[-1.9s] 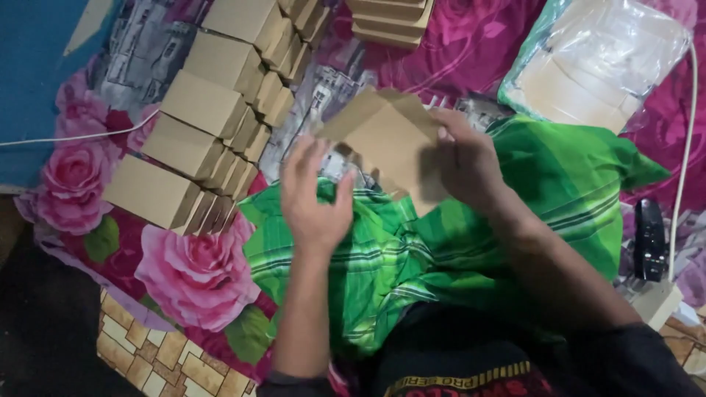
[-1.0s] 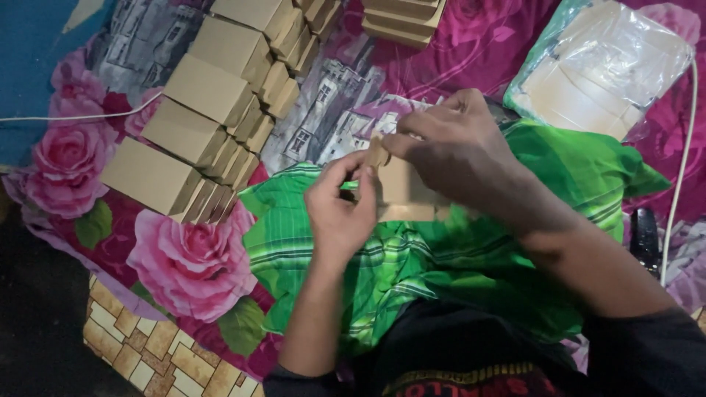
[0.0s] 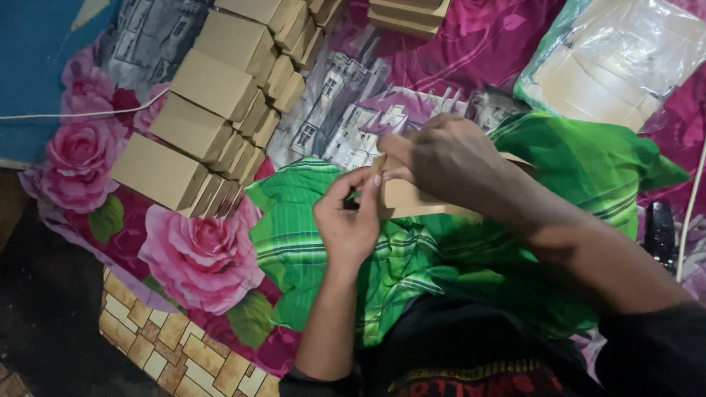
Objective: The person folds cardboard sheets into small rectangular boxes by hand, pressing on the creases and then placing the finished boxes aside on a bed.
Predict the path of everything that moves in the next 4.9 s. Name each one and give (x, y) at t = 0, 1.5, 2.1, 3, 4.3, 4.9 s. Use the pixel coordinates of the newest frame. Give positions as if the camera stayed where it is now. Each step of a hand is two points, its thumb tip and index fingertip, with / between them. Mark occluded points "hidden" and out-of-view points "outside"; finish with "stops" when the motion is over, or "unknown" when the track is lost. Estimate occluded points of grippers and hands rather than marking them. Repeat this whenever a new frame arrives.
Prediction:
brown cardboard clamshell box: (425, 192) (424, 197) (423, 203) (427, 208) (438, 217) (443, 225)
left hand: (375, 176)/(372, 170) (375, 181)/(376, 176) (370, 182)/(372, 178) (385, 182)/(383, 173) (375, 168)/(387, 151) (402, 167)/(408, 153)
right hand: (380, 189)/(400, 157) (399, 181)/(396, 156) (398, 181)/(413, 169) (401, 169)/(421, 170) (416, 167)/(416, 154) (414, 164)/(416, 154)

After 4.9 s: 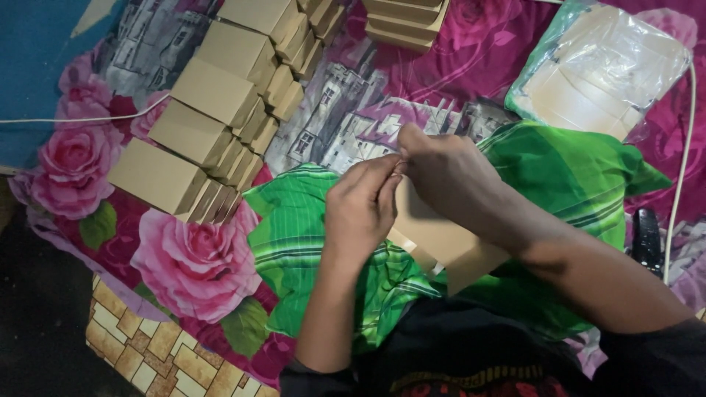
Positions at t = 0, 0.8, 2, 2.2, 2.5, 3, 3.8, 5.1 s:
brown cardboard clamshell box: (439, 229) (426, 190) (352, 139) (349, 110) (393, 108) (402, 119) (432, 101) (437, 135)
left hand: (401, 172)/(406, 159) (391, 143)/(393, 130) (409, 157)/(399, 171) (398, 172)/(392, 174) (385, 175)/(386, 176) (380, 158)/(380, 150) (391, 150)/(397, 139) (412, 150)/(401, 135)
right hand: (411, 171)/(413, 161) (430, 165)/(408, 137) (426, 176)/(431, 111) (432, 161)/(438, 103) (444, 141)/(440, 99) (441, 143)/(438, 142) (434, 153)/(428, 150) (420, 174)/(421, 172)

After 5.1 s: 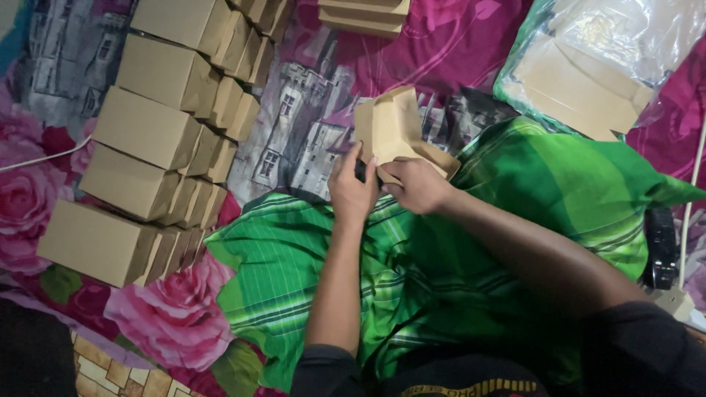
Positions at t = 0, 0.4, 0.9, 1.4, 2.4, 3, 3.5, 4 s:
brown cardboard clamshell box: (399, 138) (390, 145) (359, 111) (380, 163) (378, 209) (365, 221) (360, 245) (391, 267)
left hand: (374, 158)/(360, 143) (372, 166)/(336, 120) (333, 156)/(270, 139) (250, 190)/(270, 150) (291, 241)/(306, 207) (292, 239)/(315, 210) (306, 247)/(335, 228) (331, 253)/(319, 195)
right hand: (386, 184)/(387, 181) (401, 179)/(397, 161) (430, 114)/(428, 137) (455, 179)/(442, 136) (426, 183)/(424, 166) (408, 200)/(404, 149) (398, 231)/(387, 155) (395, 204)/(386, 197)

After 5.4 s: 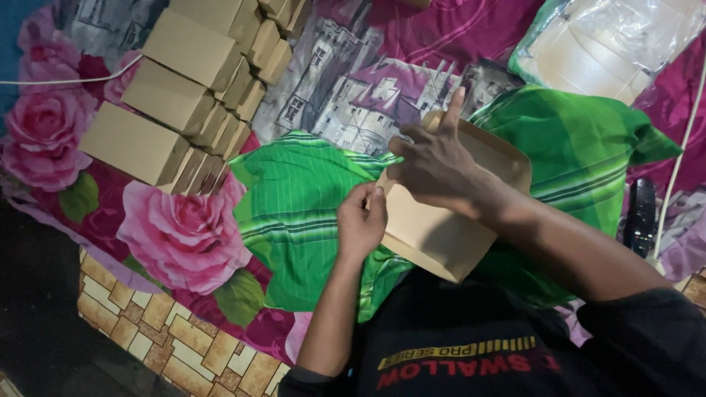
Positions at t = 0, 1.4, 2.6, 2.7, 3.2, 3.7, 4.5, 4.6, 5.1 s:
brown cardboard clamshell box: (455, 204) (393, 149) (414, 163) stops
left hand: (376, 190)/(382, 185) (356, 183)/(349, 180) (377, 205)/(376, 202) (373, 206)/(374, 201) stops
right hand: (396, 174)/(402, 176) (458, 186)/(467, 152) (378, 196)/(373, 186) (376, 196)/(372, 186) (376, 196)/(372, 188) (378, 193)/(376, 186) stops

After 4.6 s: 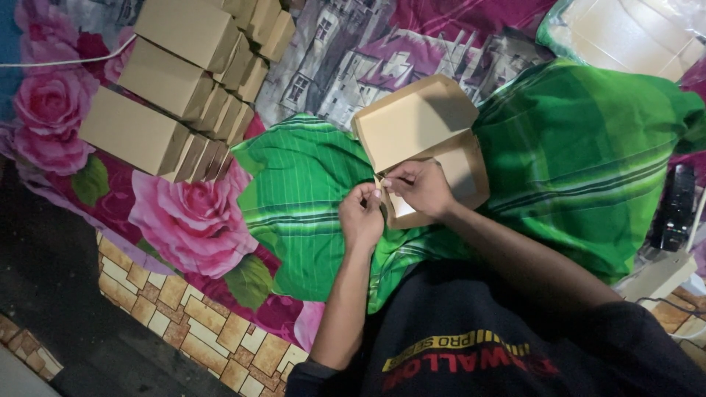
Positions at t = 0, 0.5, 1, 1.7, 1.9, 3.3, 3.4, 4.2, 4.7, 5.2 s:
brown cardboard clamshell box: (421, 149) (420, 150) (423, 147) (425, 150) (415, 150) (337, 139) (335, 142) (342, 172) (347, 194) (367, 224)
left hand: (376, 192)/(378, 189) (376, 192)/(378, 189) (382, 192)/(378, 186) (379, 191)/(376, 181) (361, 191)/(364, 181) (376, 167)/(351, 152) (371, 166)/(341, 158) (394, 166)/(402, 149) (406, 173)/(407, 170) (404, 183)/(399, 180)
right hand: (386, 181)/(384, 175) (388, 183)/(386, 177) (387, 182)/(380, 178) (395, 191)/(389, 182) (460, 152)/(486, 131) (417, 173)/(409, 175) (414, 176)/(407, 179) (417, 172)/(412, 163) (421, 174)/(413, 168) (427, 175)/(412, 176)

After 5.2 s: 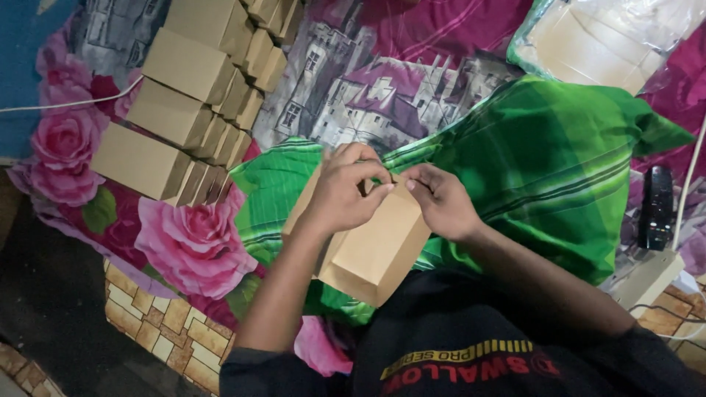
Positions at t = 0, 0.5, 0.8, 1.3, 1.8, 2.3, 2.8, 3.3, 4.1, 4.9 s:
brown cardboard clamshell box: (359, 229) (360, 234) (361, 235) (359, 234) (361, 231) (361, 225) (360, 220) (361, 218) (397, 142) (389, 59)
left hand: (390, 189)/(385, 186) (388, 193)/(385, 194) (386, 193)/(383, 195) (389, 193)/(384, 192) (393, 187)/(382, 189) (389, 185)/(390, 184) (386, 182)/(388, 184) (384, 184)/(388, 188) (330, 190)/(291, 188) (356, 91)/(348, 80)
right hand: (412, 180)/(398, 182) (410, 183)/(399, 185) (410, 185)/(400, 187) (411, 186)/(401, 184) (411, 187)/(404, 185) (414, 184)/(406, 180) (409, 184)/(401, 183) (402, 191)/(405, 195) (459, 129)/(456, 124) (443, 32)/(445, 40)

